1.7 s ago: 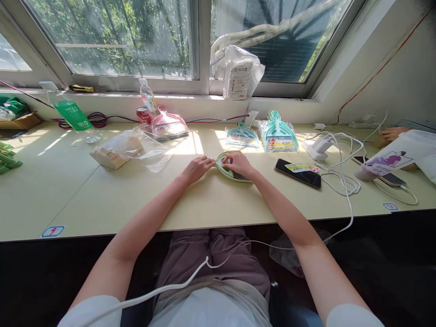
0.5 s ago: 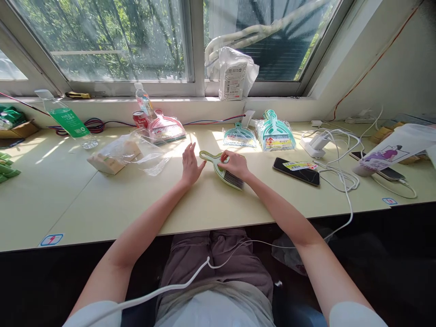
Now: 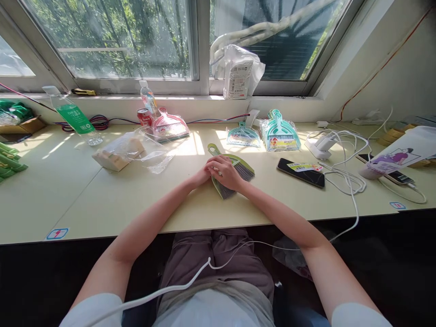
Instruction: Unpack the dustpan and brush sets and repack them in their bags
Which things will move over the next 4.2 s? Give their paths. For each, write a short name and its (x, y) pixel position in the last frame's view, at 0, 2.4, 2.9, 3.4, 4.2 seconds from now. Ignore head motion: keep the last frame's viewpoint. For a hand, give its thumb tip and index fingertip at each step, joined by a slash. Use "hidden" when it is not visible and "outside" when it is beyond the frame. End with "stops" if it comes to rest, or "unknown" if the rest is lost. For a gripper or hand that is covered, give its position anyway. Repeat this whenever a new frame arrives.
left hand: (221, 167)/(224, 159) (216, 172)/(223, 170) unknown
right hand: (210, 167)/(206, 168) (207, 176)/(208, 175) (207, 176)/(210, 175) (207, 178)/(209, 174) (205, 175)/(207, 170)

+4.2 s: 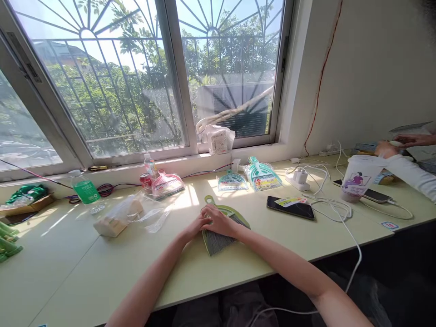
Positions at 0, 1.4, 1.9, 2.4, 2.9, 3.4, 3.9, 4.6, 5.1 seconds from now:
green hand brush: (215, 238) (201, 205) (201, 203) (203, 204) (204, 206) (204, 205) (205, 204) (202, 195) (208, 196)
green dustpan: (232, 217) (200, 202) (200, 200) (202, 201) (204, 204) (204, 203) (205, 203) (201, 193) (207, 194)
yellow printed label card: (292, 201) (292, 201) (273, 192) (245, 201) (205, 214) (207, 212) (207, 211) (206, 201) (213, 203)
left hand: (211, 219)/(215, 218) (198, 208)/(195, 202) (196, 207)/(190, 202) (198, 207)/(193, 202) (198, 202)/(203, 201) (202, 210)/(203, 202) (202, 212)/(203, 203) (197, 206)/(194, 198) (204, 208)/(201, 198)
right hand: (202, 226)/(202, 220) (264, 189)/(269, 181) (266, 197)/(266, 187) unknown

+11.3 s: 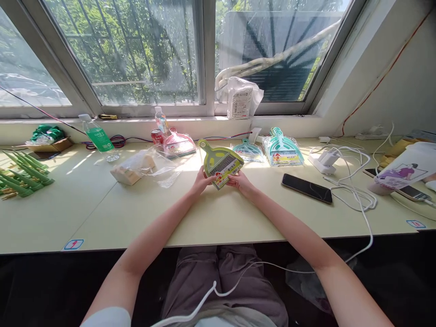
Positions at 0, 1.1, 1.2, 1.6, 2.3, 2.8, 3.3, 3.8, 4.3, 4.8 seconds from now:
green hand brush: (221, 163) (222, 166) (222, 167) (217, 173) (210, 180) (217, 167) (219, 163) (222, 161) stops
green dustpan: (221, 162) (221, 164) (221, 165) (216, 172) (209, 179) (216, 165) (219, 161) (221, 159) stops
yellow printed label card: (227, 172) (228, 172) (228, 173) (224, 177) (218, 182) (222, 174) (225, 170) (228, 169) stops
clear plastic bag: (158, 168) (162, 162) (170, 164) (176, 164) (196, 170) (208, 156) (218, 156) (221, 156) stops
left hand: (219, 176)/(213, 167) (186, 174)/(190, 174) (188, 175)/(193, 176) (185, 172)/(185, 173) (197, 167)/(198, 169) (202, 164)/(196, 157) (204, 161)/(212, 160) (216, 170)/(220, 165) (221, 175)/(219, 166) (221, 176)/(216, 165)
right hand: (226, 175)/(230, 170) (230, 174)/(232, 169) (230, 174)/(232, 170) (226, 178)/(227, 173) (219, 182)/(221, 176) (222, 175)/(225, 174) (224, 173)/(226, 172) (226, 171)/(228, 170) stops

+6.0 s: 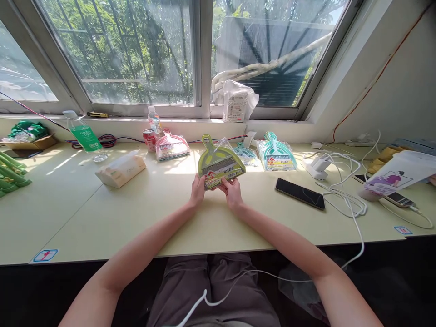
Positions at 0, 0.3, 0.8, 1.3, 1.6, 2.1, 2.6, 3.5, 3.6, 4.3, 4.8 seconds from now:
green hand brush: (219, 163) (223, 164) (219, 164) (216, 162) (216, 164) (209, 165) (207, 169) (221, 165) (222, 165) (239, 161) (242, 150)
green dustpan: (218, 162) (223, 162) (218, 162) (216, 161) (216, 162) (208, 163) (207, 167) (221, 163) (222, 163) (239, 159) (242, 148)
yellow printed label card: (222, 173) (227, 173) (223, 172) (221, 171) (221, 172) (213, 173) (209, 178) (220, 173) (221, 175) (238, 170) (241, 156)
clear plastic bag: (220, 160) (225, 161) (220, 161) (218, 160) (218, 161) (211, 164) (208, 169) (221, 165) (222, 165) (239, 161) (242, 150)
left hand: (209, 174)/(208, 173) (218, 177)/(216, 174) (215, 177)/(213, 173) (213, 178)/(213, 172) (212, 178)/(212, 172) (203, 176)/(205, 172) (200, 178)/(205, 176) (210, 181)/(208, 167) (212, 186)/(206, 165) (225, 170)/(224, 169) (230, 156)/(227, 150)
right hand: (222, 177)/(226, 175) (225, 176)/(229, 175) (221, 176)/(224, 175) (220, 175)/(223, 175) (218, 178)/(223, 175) (218, 180)/(220, 182) (224, 180)/(217, 180) (230, 173)/(233, 170) (231, 174)/(234, 170) (249, 169)/(251, 164) (256, 155)/(252, 150)

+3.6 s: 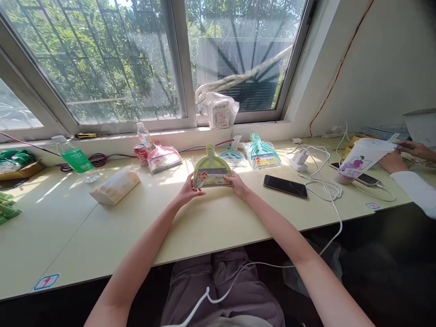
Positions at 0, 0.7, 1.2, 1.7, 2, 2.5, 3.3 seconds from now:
green hand brush: (212, 170) (228, 163) (230, 153) stops
green dustpan: (212, 168) (228, 162) (230, 152) stops
yellow printed label card: (213, 179) (229, 170) (229, 155) (227, 159) stops
clear plastic bag: (212, 170) (228, 163) (230, 153) stops
pink dustpan and brush set: (163, 158) (163, 158) (163, 158) (163, 158) (163, 158) (163, 158) (179, 200)
clear plastic bag: (164, 161) (164, 161) (164, 161) (164, 161) (164, 161) (164, 161) (179, 204)
yellow printed label card: hidden hidden (166, 161) (166, 161) (166, 161) (166, 161) (183, 210)
left hand: (205, 190)/(198, 172) (216, 174)/(215, 173) (220, 160)/(217, 155) (221, 162)/(215, 156) (220, 159)/(210, 155) (204, 169)/(199, 164) (168, 203)/(163, 195)
right hand: (222, 177)/(225, 173) (238, 170)/(240, 165) (243, 157)/(240, 152) (245, 160)/(242, 156) (246, 159)/(243, 153) (237, 159)/(237, 154) (205, 182)/(204, 179)

